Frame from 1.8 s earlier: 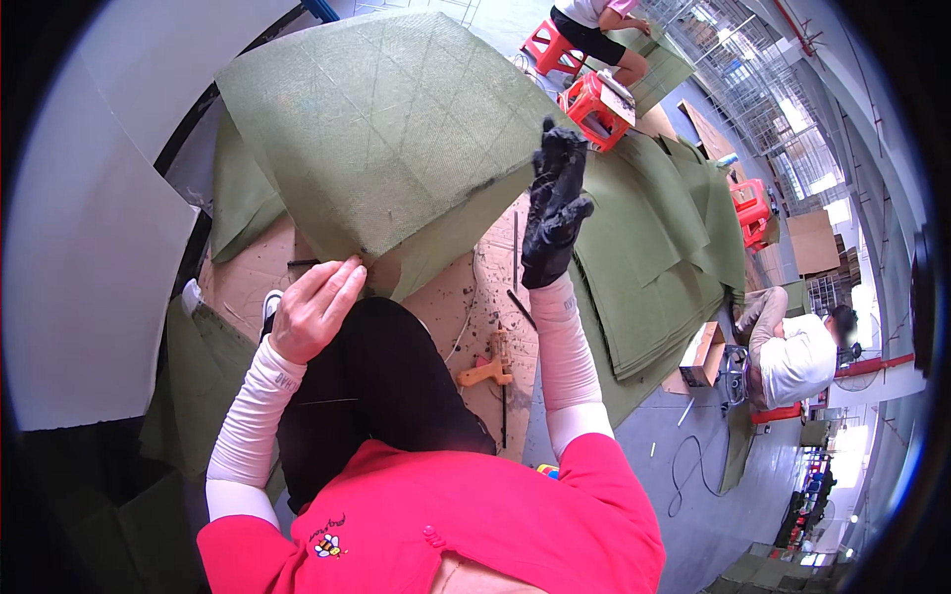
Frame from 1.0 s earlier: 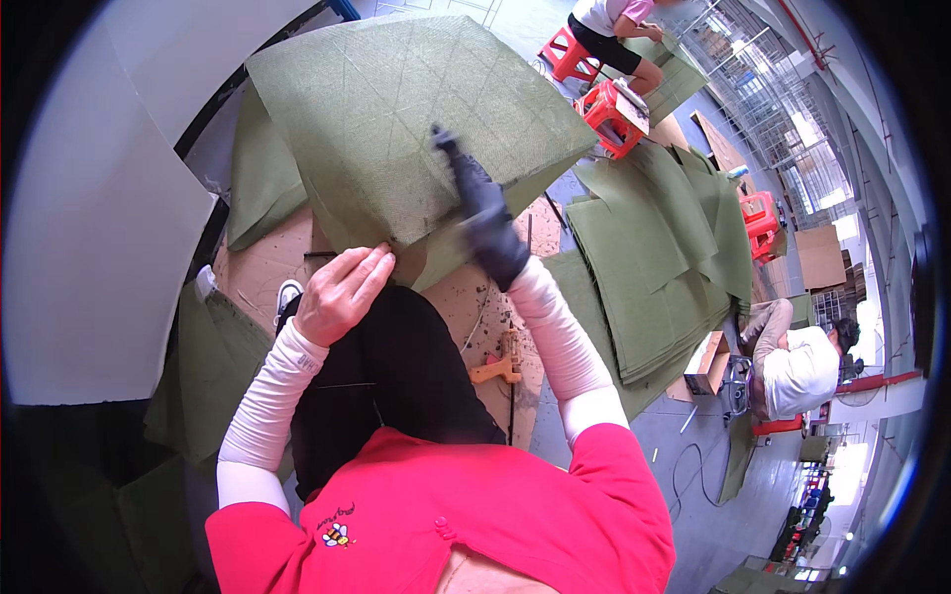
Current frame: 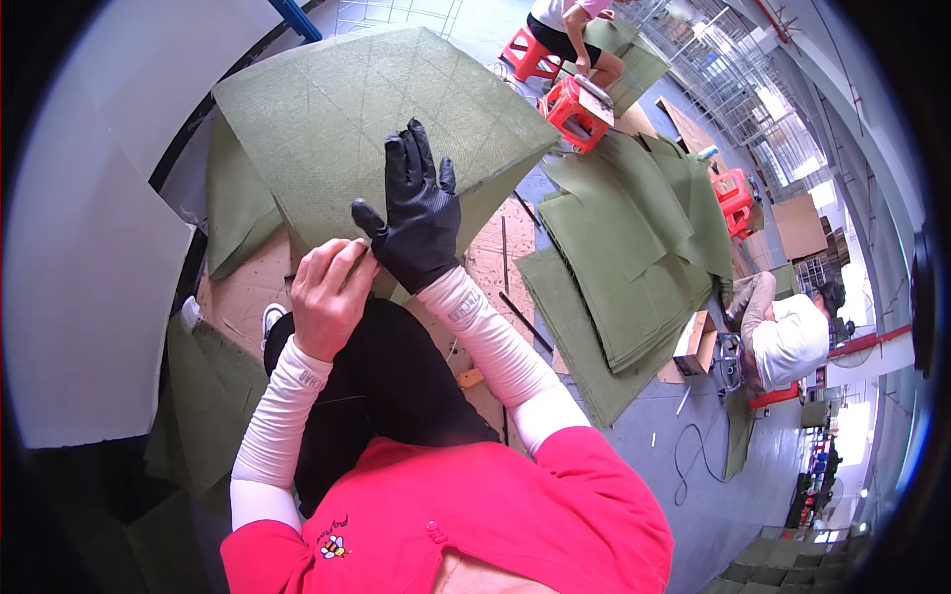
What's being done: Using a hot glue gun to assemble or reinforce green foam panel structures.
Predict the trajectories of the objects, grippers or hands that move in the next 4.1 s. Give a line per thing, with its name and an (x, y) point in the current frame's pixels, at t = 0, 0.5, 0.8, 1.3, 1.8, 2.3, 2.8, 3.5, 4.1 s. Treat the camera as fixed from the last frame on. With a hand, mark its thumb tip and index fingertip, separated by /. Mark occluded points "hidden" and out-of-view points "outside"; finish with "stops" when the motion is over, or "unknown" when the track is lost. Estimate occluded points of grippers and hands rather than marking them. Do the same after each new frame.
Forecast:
green panel-covered wire box: (374, 151) (374, 151) (374, 151) (374, 151) (374, 151) (374, 151) (381, 158) (373, 173) (378, 170)
left hand: (374, 269)/(374, 249) (370, 277)/(366, 244) (350, 277)/(335, 235) (303, 275)/(269, 239) (272, 267)/(243, 235) (228, 201)/(210, 172) (245, 74)/(235, 72) (252, 73)/(235, 78) unknown
right hand: (378, 200)/(410, 141) (481, 142)/(519, 116) (531, 155)/(554, 121) (457, 160)/(473, 114) (524, 193)/(518, 142) (556, 202)/(559, 181) (541, 120)/(575, 119) (599, 172)/(589, 159) (589, 129)/(582, 126)

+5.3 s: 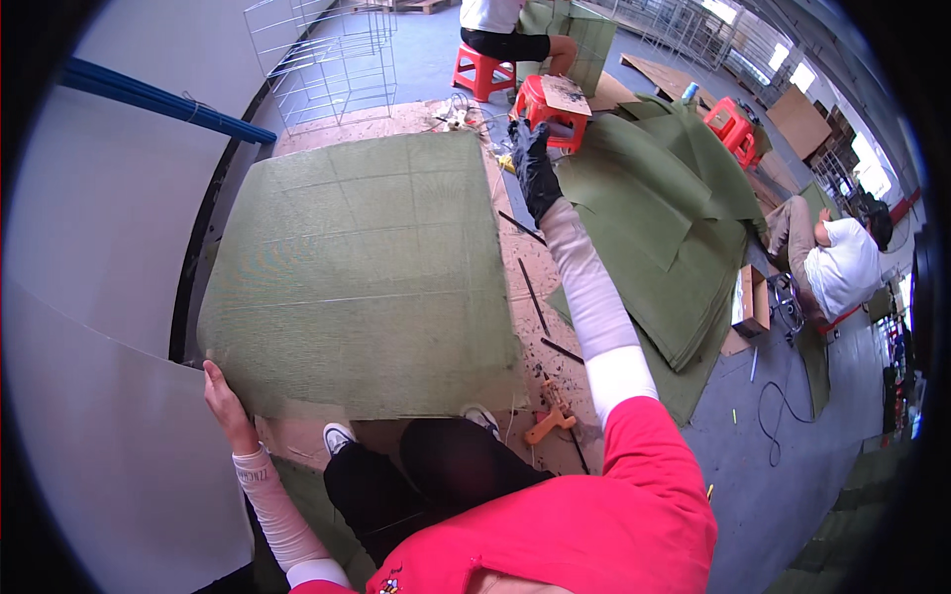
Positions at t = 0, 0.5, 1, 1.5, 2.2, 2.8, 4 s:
orange hot glue gun: (553, 416) (553, 416) (553, 416) (553, 416) (589, 386) (586, 352) (565, 223)
left hand: (204, 361)/(217, 347) (203, 357)/(202, 347) (256, 374)/(222, 342) (233, 415)/(198, 389) (570, 447)/(567, 427) (593, 404)/(588, 399) (508, 403)/(504, 364)
right hand: (507, 137)/(502, 121) (595, 173)/(581, 159) (602, 268)/(578, 264) (554, 420)/(562, 421) (583, 410)/(578, 398) (611, 375)/(631, 352) (567, 261)/(551, 228)

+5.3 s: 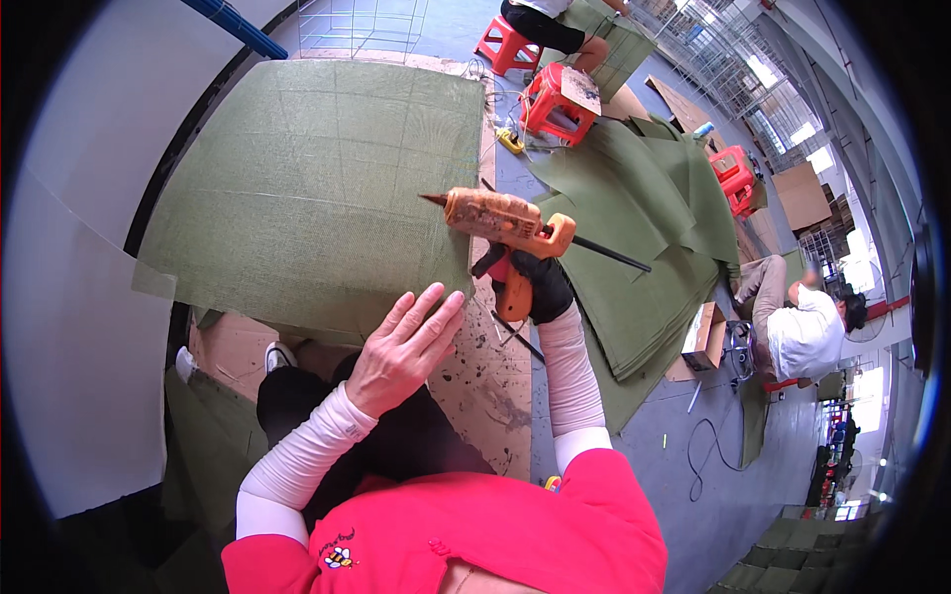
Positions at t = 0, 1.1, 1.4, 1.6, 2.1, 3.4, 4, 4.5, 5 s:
green panel-covered wire box: (327, 196) (327, 196) (327, 196) (327, 196) (327, 196) (327, 196) (321, 188) (349, 194) (337, 189)
orange hot glue gun: (508, 235) (532, 257) (502, 288) (517, 292) (507, 265) (569, 231) (473, 277) (562, 266) (588, 295)
left hand: (443, 349)/(457, 312) (443, 341)/(453, 309) (438, 338)/(452, 311) (428, 338)/(443, 311) (435, 346)/(443, 318) (271, 332)/(257, 311) (157, 232)/(182, 232) (225, 296)/(188, 234) (364, 293)/(337, 210)
right hand: (513, 254)/(502, 226) (526, 312)/(535, 251) (504, 333)/(481, 293) (502, 338)/(493, 282) (505, 293)/(493, 257) (563, 246)/(560, 240) (447, 276)/(451, 270) (545, 263)/(555, 259) (560, 306)/(556, 302)

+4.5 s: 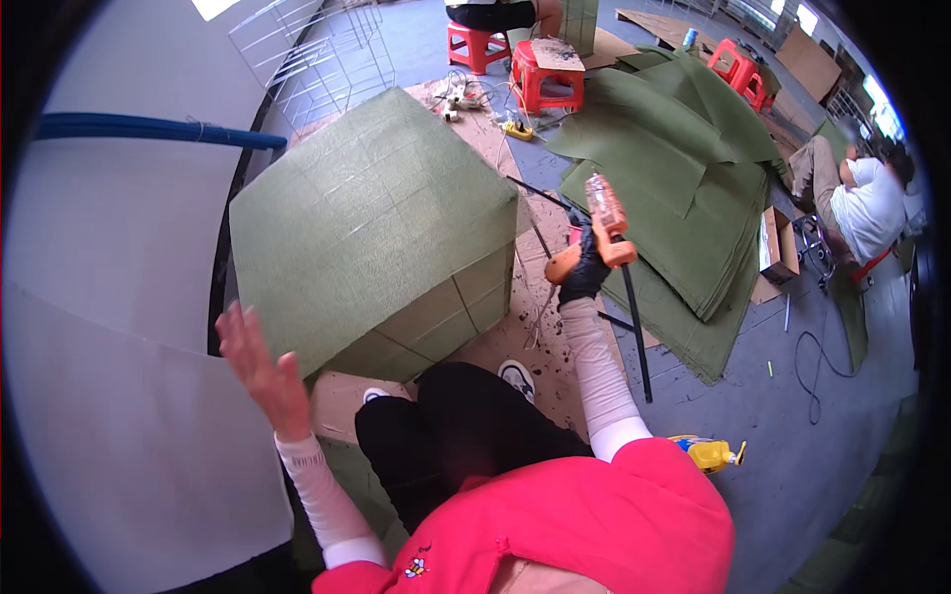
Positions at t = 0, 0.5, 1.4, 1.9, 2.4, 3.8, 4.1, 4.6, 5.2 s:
orange hot glue gun: (602, 227) (631, 246) (588, 258) (604, 271) (617, 270) (580, 283) (559, 274) (559, 251) (563, 248)
left hand: (292, 356)/(246, 318) (410, 317)/(362, 256) (466, 300)/(466, 251) (309, 387)/(311, 401) (253, 419)/(262, 422) (390, 252)/(389, 237) (395, 242)/(388, 243) (380, 218)/(368, 228) (386, 202)/(371, 214)
right hand: (584, 231)/(593, 224) (609, 266)/(605, 264) (586, 278)/(579, 266) (606, 287)/(599, 277) (618, 289)/(607, 274) (581, 308)/(576, 294) (551, 305)/(550, 284) (549, 286)/(552, 268) (556, 277)/(558, 261)

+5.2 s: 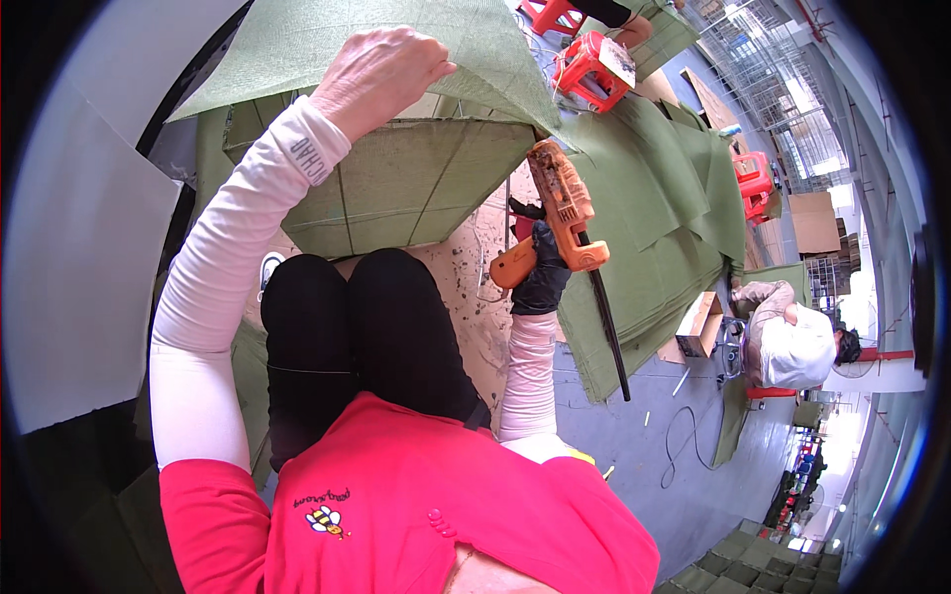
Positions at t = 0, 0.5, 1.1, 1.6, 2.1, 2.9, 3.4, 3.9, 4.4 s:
green panel-covered wire box: (386, 122) (390, 135) (395, 135) (397, 135) (399, 136) stops
orange hot glue gun: (557, 209) (572, 210) (577, 211) (577, 210) (581, 212) stops
right hand: (537, 231)/(545, 218) (548, 224)/(560, 214) (552, 223)/(563, 214) (550, 222)/(564, 213) (552, 223)/(566, 214) (554, 223)/(573, 214) (558, 224)/(573, 215) (555, 229)/(569, 217) (550, 231)/(566, 220)

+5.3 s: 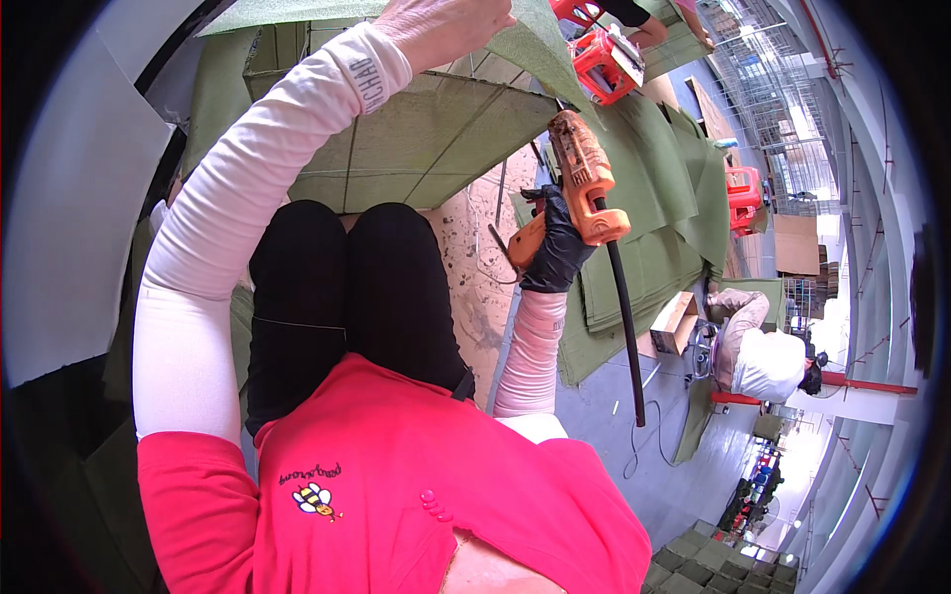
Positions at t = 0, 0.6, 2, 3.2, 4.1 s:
green panel-covered wire box: (410, 94) (416, 97) (429, 94) (456, 92) (418, 92)
orange hot glue gun: (582, 181) (583, 182) (574, 179) (561, 175) (574, 175)
left hand: (500, 22)/(473, 20) (502, 27)/(476, 26) (514, 28)/(487, 27) (542, 27)/(517, 28) (497, 28)/(473, 28)
right hand: (547, 195)/(564, 182) (545, 194)/(564, 183) (538, 198)/(555, 185) (528, 201)/(550, 185) (537, 188)/(548, 180)

